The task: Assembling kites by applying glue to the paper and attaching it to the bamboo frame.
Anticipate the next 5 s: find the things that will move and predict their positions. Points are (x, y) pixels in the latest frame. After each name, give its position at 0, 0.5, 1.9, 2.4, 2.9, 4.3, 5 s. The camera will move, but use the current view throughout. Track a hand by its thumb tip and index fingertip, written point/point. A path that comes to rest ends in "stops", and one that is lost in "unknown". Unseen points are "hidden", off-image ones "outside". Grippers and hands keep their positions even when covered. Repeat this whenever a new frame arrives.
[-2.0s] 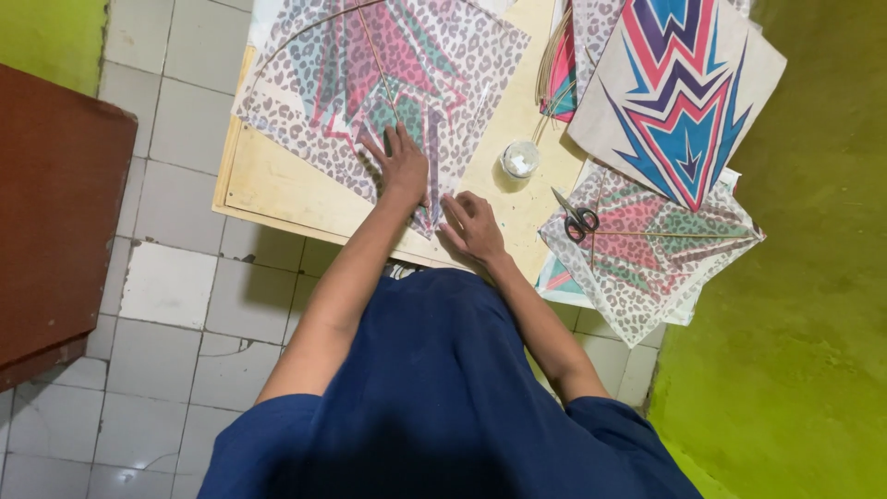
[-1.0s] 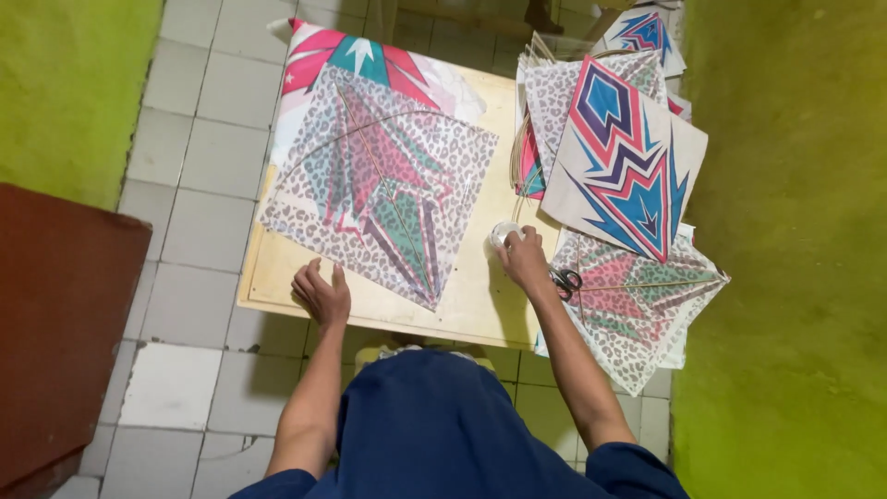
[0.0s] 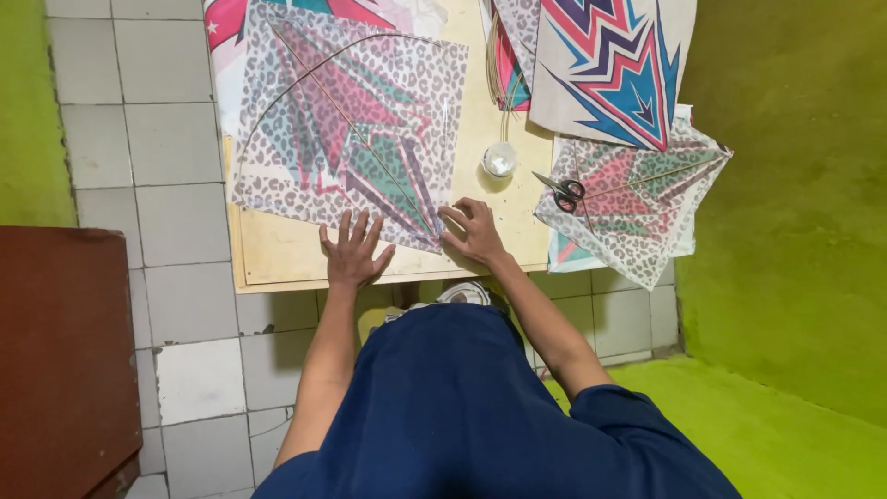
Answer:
right hand: (439, 234)/(439, 207) (435, 231)/(435, 206) (450, 227)/(463, 216) (453, 207)/(468, 195) (467, 221)/(481, 195) (435, 205)/(436, 179) (428, 212)/(427, 200)

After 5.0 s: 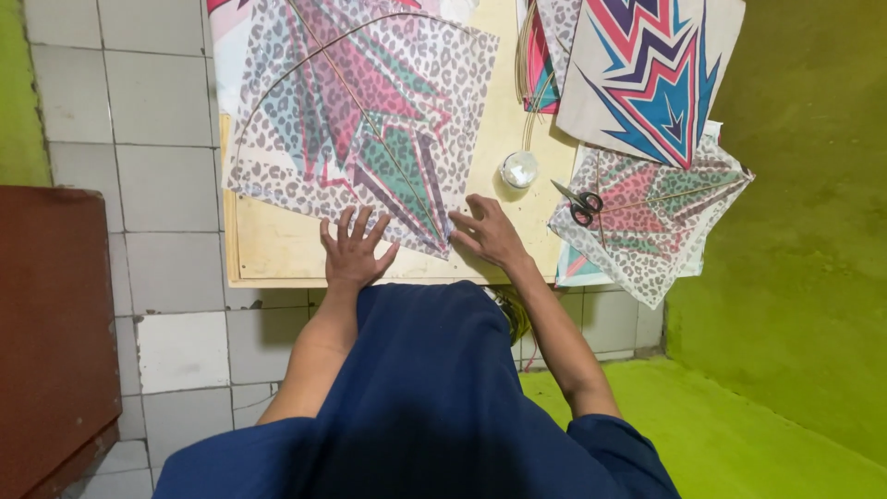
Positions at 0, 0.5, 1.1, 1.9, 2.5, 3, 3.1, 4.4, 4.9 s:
left hand: (395, 244)/(387, 218) (395, 241)/(387, 215) (398, 247)/(389, 222) (422, 235)/(402, 222) (442, 226)/(441, 206) (444, 225)/(442, 208) (442, 225)/(441, 209) (443, 214)/(438, 214) (446, 212)/(440, 211)
right hand: (451, 233)/(450, 218) (450, 223)/(450, 207) (499, 195)/(508, 174) (522, 175)/(532, 171) (521, 198)/(531, 185) (463, 234)/(468, 211) (461, 235)/(465, 211) (460, 237)/(459, 215) (461, 241)/(456, 222)

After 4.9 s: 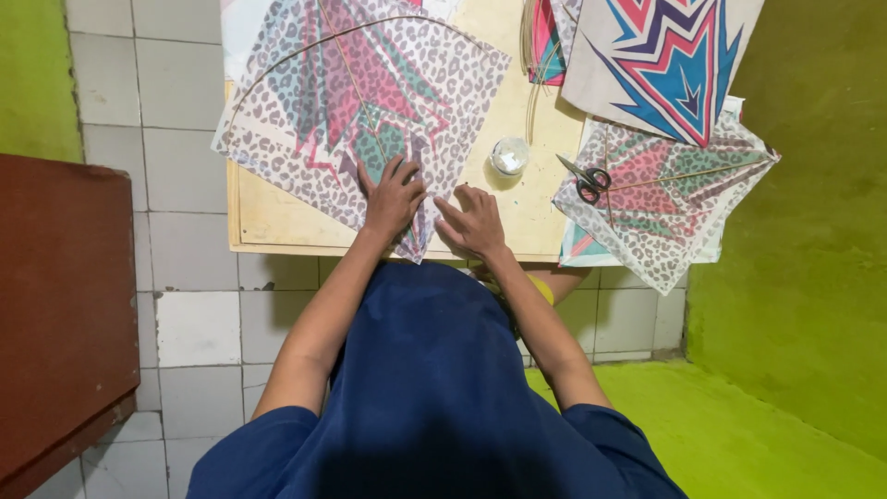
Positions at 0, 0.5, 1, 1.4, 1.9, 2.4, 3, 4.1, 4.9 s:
left hand: (426, 192)/(421, 191) (427, 183)/(423, 181) (426, 188)/(422, 167) (424, 193)/(423, 157) (425, 189)/(430, 161) (439, 203)/(429, 161) (438, 203)/(427, 161) (440, 203)/(428, 160) (441, 215)/(429, 160)
right hand: (438, 221)/(433, 202) (452, 196)/(453, 179) (497, 160)/(510, 149) (496, 162)/(516, 154) (446, 206)/(444, 181) (453, 200)/(440, 184) (451, 200)/(437, 185) (447, 201)/(435, 186) (449, 209)/(446, 186)

